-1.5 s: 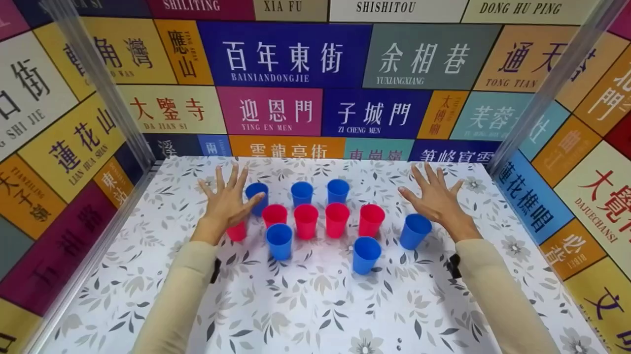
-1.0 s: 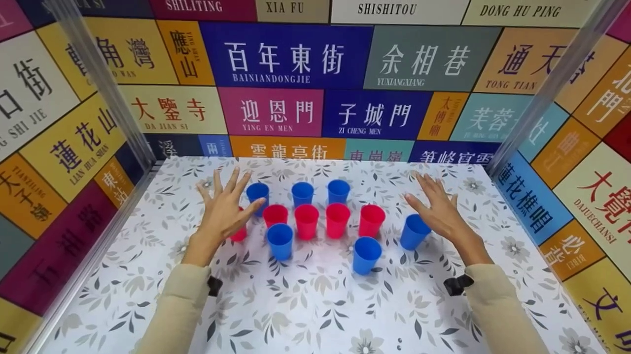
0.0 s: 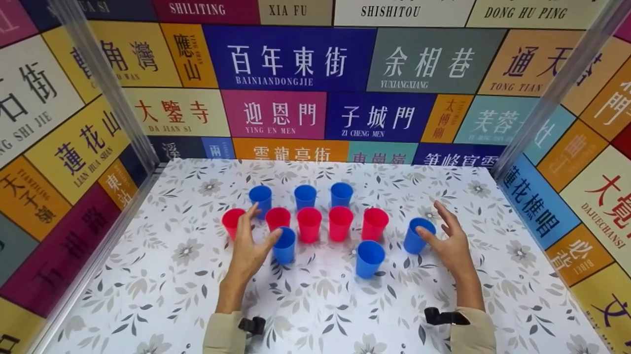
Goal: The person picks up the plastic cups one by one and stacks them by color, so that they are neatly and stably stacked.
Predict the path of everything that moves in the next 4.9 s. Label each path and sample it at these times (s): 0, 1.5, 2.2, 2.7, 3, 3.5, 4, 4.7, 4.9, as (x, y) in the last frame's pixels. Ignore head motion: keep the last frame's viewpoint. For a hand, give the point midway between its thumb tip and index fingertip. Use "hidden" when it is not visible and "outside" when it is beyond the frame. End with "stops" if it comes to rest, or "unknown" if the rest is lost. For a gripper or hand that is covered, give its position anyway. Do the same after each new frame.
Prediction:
blue plastic cup: (285, 246) (284, 245) (290, 246) (308, 228) (322, 222) (347, 214) (371, 204) (405, 199) (412, 200)
left hand: (276, 213) (292, 232) (297, 227) (319, 214) (334, 211) (361, 202) (384, 189) (418, 183) (424, 185)
right hand: (433, 211) (424, 221) stops

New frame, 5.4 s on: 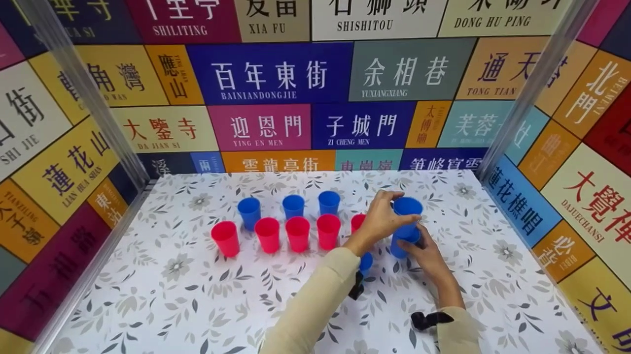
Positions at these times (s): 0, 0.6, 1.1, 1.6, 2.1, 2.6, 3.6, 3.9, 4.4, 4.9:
blue plastic cup: (406, 215) (407, 233) stops
blue plastic cup: (366, 263) (366, 263) (366, 263) (366, 263) (366, 263) (366, 263) (357, 265) (362, 262) (376, 245) (392, 220)
left hand: (417, 200) (416, 202) (400, 198) (384, 217) (375, 231) (370, 244) (368, 253) (373, 251) (386, 235) (402, 207)

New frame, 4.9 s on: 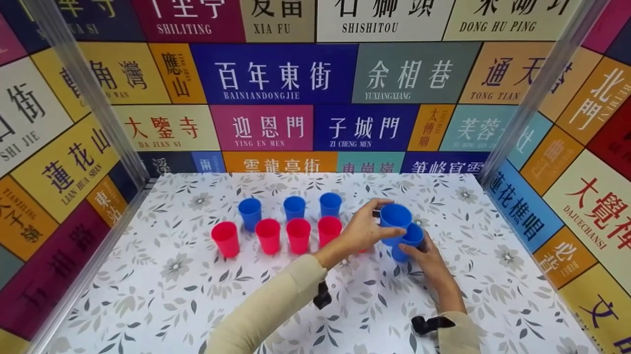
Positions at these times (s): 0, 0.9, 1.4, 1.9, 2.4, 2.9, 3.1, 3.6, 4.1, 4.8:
blue plastic cup: (394, 223) (412, 212) (410, 234) stops
left hand: (405, 210) (423, 197) (415, 201) (385, 186) (341, 167) (293, 163) (276, 163) (250, 172) (248, 186) (253, 193)

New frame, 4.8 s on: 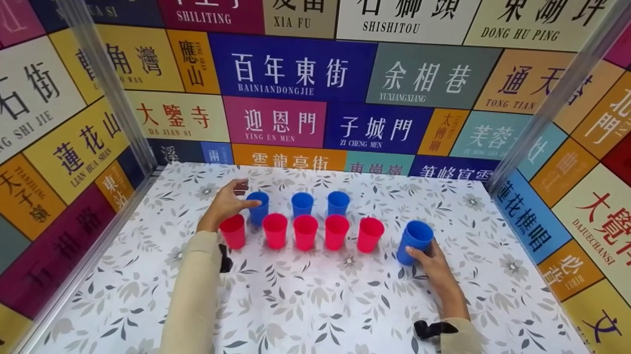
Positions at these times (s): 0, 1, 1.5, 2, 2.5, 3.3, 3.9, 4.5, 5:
blue plastic cup: (258, 207) (258, 206) (256, 205) (265, 186) (280, 176) (321, 177) (361, 181) (413, 197) (426, 209)
left hand: (262, 187) (264, 196) (263, 192) (271, 174) (286, 162) (328, 165) (369, 168) (423, 185) (436, 197)

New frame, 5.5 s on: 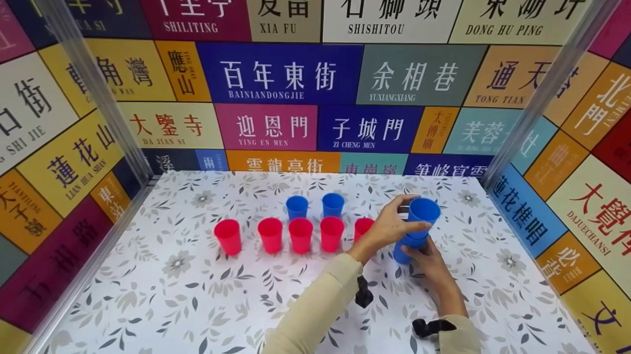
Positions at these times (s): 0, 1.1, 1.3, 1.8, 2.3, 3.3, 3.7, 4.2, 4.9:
blue plastic cup: (422, 218) (415, 231) stops
left hand: (430, 205) (372, 178) (355, 173) (322, 172) (299, 180) (300, 192) (298, 194) (302, 197) (304, 200)

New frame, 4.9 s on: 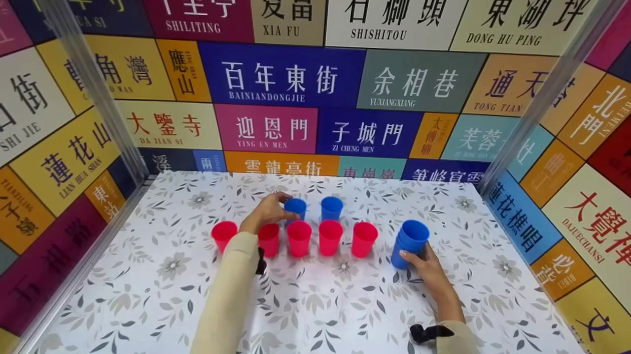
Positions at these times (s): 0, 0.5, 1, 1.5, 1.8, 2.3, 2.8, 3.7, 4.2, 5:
blue plastic cup: (295, 209) (300, 201) (311, 194) (323, 190) (335, 189) (360, 192) (384, 195) (417, 208) (419, 218) (414, 232)
left hand: (302, 203) (306, 192) (318, 182) (330, 175) (342, 173) (367, 175) (392, 179) (427, 194) (430, 203) (389, 187)

